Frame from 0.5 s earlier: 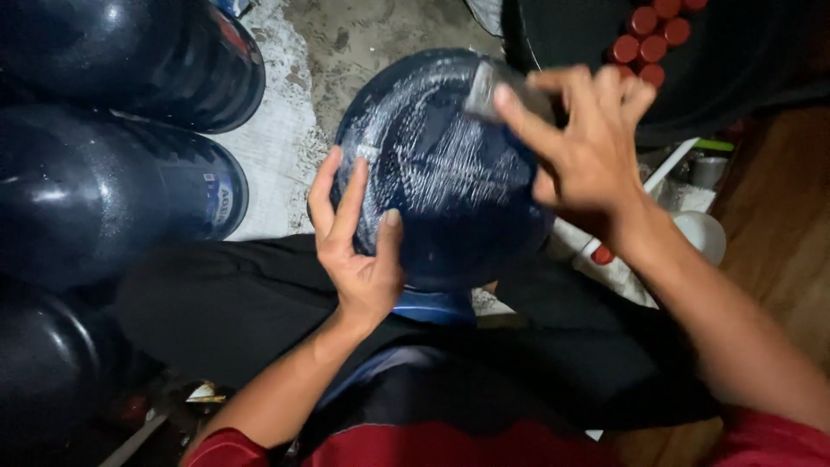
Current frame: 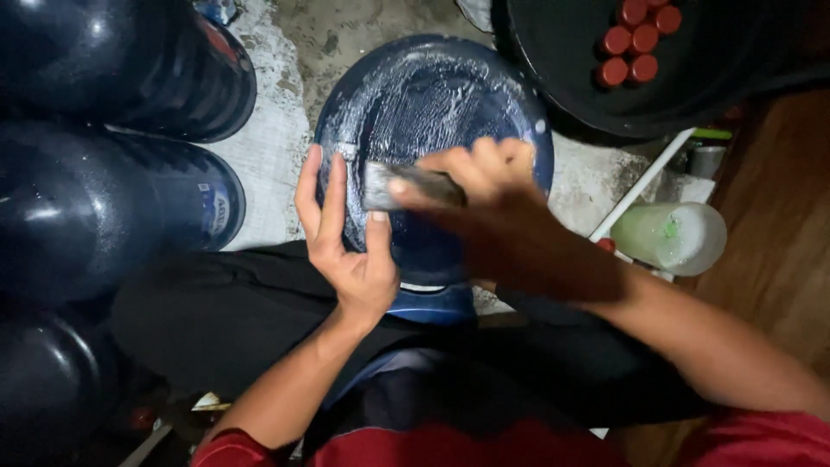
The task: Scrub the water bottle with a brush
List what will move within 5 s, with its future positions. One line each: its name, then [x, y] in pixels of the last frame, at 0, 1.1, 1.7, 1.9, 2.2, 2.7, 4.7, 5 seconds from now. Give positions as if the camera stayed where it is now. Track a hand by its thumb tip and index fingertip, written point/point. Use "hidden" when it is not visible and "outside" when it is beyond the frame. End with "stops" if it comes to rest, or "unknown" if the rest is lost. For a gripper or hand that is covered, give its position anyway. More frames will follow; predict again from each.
large blue water jug: [434, 158] [423, 163] [457, 172] [459, 175] [451, 179] [470, 179] [394, 101] [387, 98]
flat gray scrubbing pad: [407, 187] [506, 186] [401, 171] [491, 50] [462, 63] [511, 46] [502, 172] [467, 188]
left hand: [376, 205]/[338, 154] [348, 196]/[313, 148] [395, 208]/[359, 158] [403, 216]/[367, 166] [421, 218]/[388, 173] [429, 230]/[408, 192] [371, 161]/[385, 136] [379, 164]/[387, 140]
right hand: [418, 198]/[421, 153] [500, 230]/[505, 175] [421, 143]/[445, 151] [523, 116]/[475, 9] [485, 161]/[430, 53] [540, 115]/[500, 20] [546, 205]/[522, 168] [472, 202]/[471, 180]

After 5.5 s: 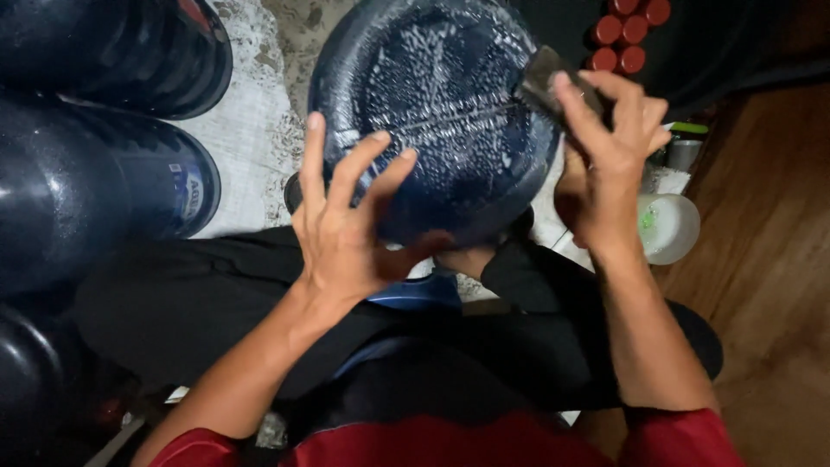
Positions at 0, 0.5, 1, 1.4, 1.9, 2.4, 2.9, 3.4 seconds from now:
large blue water jug: [436, 119] [431, 111] [419, 111] [414, 116] [405, 119] [382, 102] [394, 106] [443, 101]
flat gray scrubbing pad: [559, 90] [473, 177] [427, 245] [455, 235] [536, 152] [417, 241] [478, 218] [556, 196]
left hand: [448, 227]/[410, 156] [441, 242]/[398, 144] [438, 248]/[405, 167] [435, 260]/[412, 189] [444, 247]/[394, 175] [427, 211]/[397, 160] [412, 226]/[420, 196] [442, 250]/[450, 199]
right hand: [558, 126]/[542, 93] [505, 204]/[488, 178] [447, 285]/[431, 235] [453, 264]/[456, 219] [505, 205]/[511, 165] [426, 258]/[401, 240] [490, 208]/[490, 185] [566, 203]/[569, 203]

